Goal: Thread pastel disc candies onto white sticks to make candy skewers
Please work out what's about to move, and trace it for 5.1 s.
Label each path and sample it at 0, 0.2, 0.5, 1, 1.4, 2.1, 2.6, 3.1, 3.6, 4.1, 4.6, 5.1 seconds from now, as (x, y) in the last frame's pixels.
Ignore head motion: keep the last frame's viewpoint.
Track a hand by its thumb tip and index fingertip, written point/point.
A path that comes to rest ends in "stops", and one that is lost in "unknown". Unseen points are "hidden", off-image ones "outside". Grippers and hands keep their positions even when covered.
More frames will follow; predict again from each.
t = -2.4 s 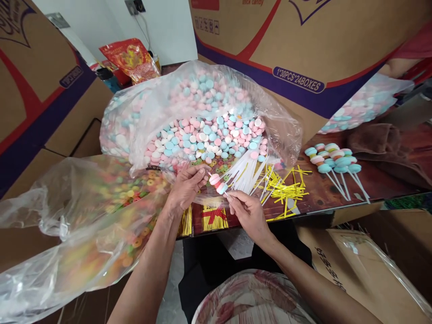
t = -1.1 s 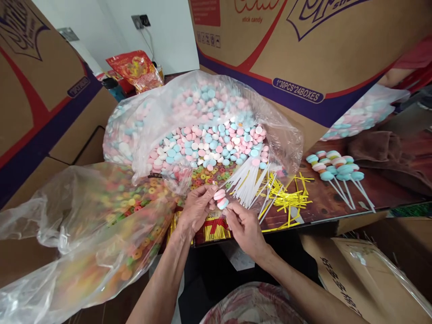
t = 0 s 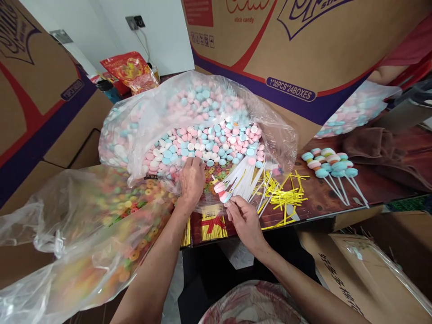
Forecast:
pink and blue candy skewer: (222, 192) (222, 192) (227, 190) (226, 189) (225, 190) (224, 190) (223, 191) (216, 196) (218, 195) (220, 195) (220, 193) (267, 190)
pink disc candy: hidden hidden hidden hidden hidden hidden (204, 170) (203, 178) (208, 180) (213, 183) (214, 182) (259, 181)
left hand: (201, 164)/(204, 164) (204, 165)/(205, 167) (206, 170)/(208, 171) (202, 168)/(203, 168) (206, 168)/(207, 167) (210, 173)/(215, 169) (207, 173)/(209, 165) (204, 176)/(205, 174) (208, 180)/(210, 176) (212, 183)/(216, 178) (213, 184)/(214, 175) (212, 180)/(211, 174)
right hand: (228, 201)/(231, 215) (228, 201)/(230, 215) (231, 199)/(234, 212) (231, 200)/(234, 213) (231, 200)/(234, 215) (231, 200)/(233, 215) (229, 202)/(231, 215) (224, 205)/(227, 218) (225, 203)/(229, 217) (226, 203)/(229, 216) (226, 201)/(229, 214) (276, 201)/(273, 213)

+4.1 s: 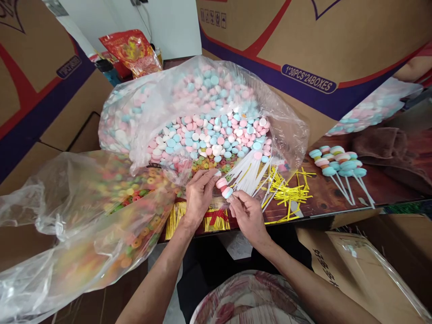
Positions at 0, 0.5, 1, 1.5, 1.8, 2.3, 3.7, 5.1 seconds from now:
pink and blue candy skewer: (225, 187) (225, 186) (274, 185) (318, 166) (314, 169) stops
pink disc candy: (217, 175) (218, 174) (266, 176) (307, 155) (303, 157) stops
white stick: hidden hidden hidden hidden hidden hidden (224, 183) (230, 190)
blue and white disc candy: hidden hidden hidden hidden hidden hidden (215, 170) (227, 186)
left hand: (217, 175)/(220, 170) (218, 176)/(218, 167) (217, 172)/(216, 165) (203, 172)/(204, 166) (212, 159)/(218, 159) (214, 163)/(218, 159) (220, 173)/(217, 166) (206, 163)/(211, 164)
right hand: (230, 196)/(233, 209) (231, 194)/(233, 207) (284, 196)/(279, 208) (330, 173)/(328, 172) (271, 172)/(266, 171) (253, 170)/(255, 157) (232, 190)/(224, 193) (232, 190)/(234, 203)

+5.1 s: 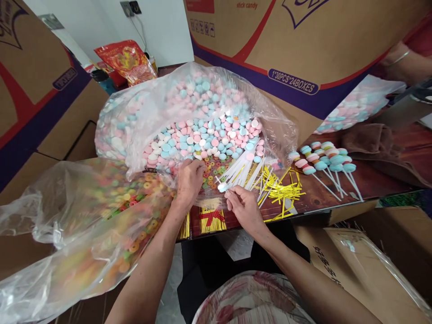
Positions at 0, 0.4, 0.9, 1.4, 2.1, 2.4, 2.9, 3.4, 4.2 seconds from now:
white stick: (225, 191) (226, 191) (224, 184) (222, 189) (222, 195) (231, 186) stops
blue and white disc candy: (222, 187) (222, 187) (222, 180) (218, 186) (221, 194) (230, 183) stops
yellow gummy ring: hidden hidden (209, 167) (210, 177) (216, 191) (226, 179) stops
left hand: (202, 166)/(207, 166) (209, 166)/(211, 163) (213, 168)/(212, 164) (208, 172)/(208, 169) (219, 187)/(217, 191) (223, 165)/(225, 177) (218, 158)/(223, 154) (212, 157)/(212, 153) (218, 161)/(223, 158)
right hand: (227, 191)/(230, 204) (227, 192)/(230, 205) (228, 188)/(222, 192) (225, 192)/(223, 199) (225, 197)/(227, 208) (232, 186)/(234, 201) stops

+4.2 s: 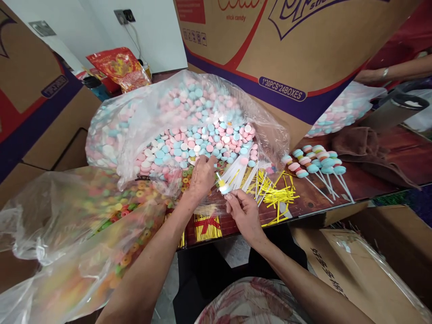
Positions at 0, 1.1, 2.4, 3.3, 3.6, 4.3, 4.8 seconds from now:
white stick: (227, 193) (219, 197) (222, 194) (232, 193) (232, 193) (224, 197) (223, 199)
blue and white disc candy: (225, 189) (216, 194) (220, 191) (229, 189) (230, 189) (221, 194) (220, 195)
yellow gummy ring: (222, 184) (212, 189) (218, 187) (228, 185) (229, 185) (218, 190) (217, 192)
blue and white disc candy: hidden (205, 177) (215, 183) (226, 180) (227, 180) (216, 185) (214, 188)
left hand: (212, 167)/(217, 164) (205, 176)/(206, 171) (208, 182)/(209, 172) (214, 169)/(220, 162) (215, 168)/(223, 165) (211, 175)/(209, 170) (209, 176)/(207, 177)
right hand: (227, 194)/(228, 206) (220, 199)/(218, 206) (222, 192)/(226, 204) (230, 194)/(229, 204) (232, 195)/(231, 205) (225, 198)/(223, 207) (224, 200)/(227, 212)

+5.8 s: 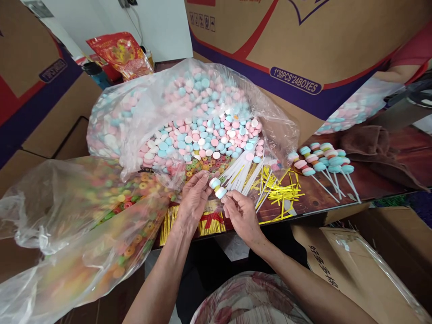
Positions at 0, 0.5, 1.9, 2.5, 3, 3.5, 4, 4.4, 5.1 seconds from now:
white stick: (223, 194) (220, 196) (232, 191) (232, 192) (234, 192) (233, 193) (233, 194) (232, 194) (220, 206)
blue and white disc candy: (221, 193) (218, 193) (231, 187) (231, 188) (232, 188) (232, 189) (231, 190) (230, 190) (217, 202)
yellow gummy ring: (217, 188) (216, 189) (230, 183) (229, 185) (231, 185) (230, 185) (229, 185) (228, 186) (214, 198)
blue and white disc candy: (215, 184) (213, 185) (229, 179) (228, 180) (230, 180) (229, 180) (228, 180) (227, 181) (211, 194)
green gummy ring: (209, 179) (209, 180) (227, 174) (226, 174) (228, 174) (227, 175) (226, 176) (225, 177) (206, 188)
blue and white disc candy: hidden hidden hidden hidden (210, 170) (207, 184) (208, 184) (209, 187) (197, 181)
left hand: (211, 173)/(207, 173) (209, 176)/(204, 178) (215, 156)/(221, 157) (221, 152)/(227, 151) (210, 176)/(216, 175) (209, 184)/(210, 181) (210, 184)/(208, 183) (205, 189)/(212, 182) (202, 184)/(199, 178)
right hand: (223, 196)/(226, 208) (221, 196)/(223, 209) (234, 192)/(235, 205) (233, 195)/(235, 207) (235, 194)/(236, 207) (234, 194)/(235, 206) (233, 195)/(234, 207) (232, 195)/(234, 208) (222, 206)/(224, 217)

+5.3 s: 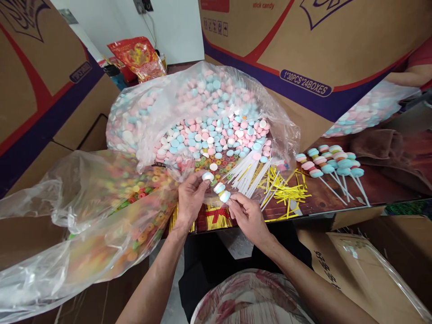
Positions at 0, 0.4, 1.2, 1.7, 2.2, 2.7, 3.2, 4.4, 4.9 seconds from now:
white stick: (227, 200) (228, 198) (228, 198) (229, 197) (227, 196) (230, 194) (310, 182) (333, 172) (333, 172)
blue and white disc candy: (225, 196) (226, 195) (226, 195) (227, 193) (226, 193) (232, 189) (308, 179) (327, 164) (327, 164)
blue and white disc candy: (219, 188) (221, 187) (222, 188) (224, 187) (221, 185) (228, 182) (305, 169) (319, 157) (319, 157)
blue and white disc candy: (208, 176) (212, 179) (217, 182) (220, 180) (216, 179) (220, 177) (301, 158) (313, 150) (313, 150)
left hand: (211, 179)/(209, 174) (211, 181)/(214, 174) (215, 183)/(219, 178) (218, 183)/(222, 178) (214, 180)/(214, 174) (215, 180)/(215, 175) (213, 162)/(214, 156) (224, 152)/(227, 151) (228, 158)/(232, 155)
right hand: (229, 200)/(231, 211) (228, 197)/(232, 210) (228, 198)/(232, 210) (228, 196)/(232, 209) (231, 199)/(229, 209) (233, 197)/(233, 209) (315, 190)/(306, 194) (258, 175)/(258, 164) (256, 179)/(254, 180)

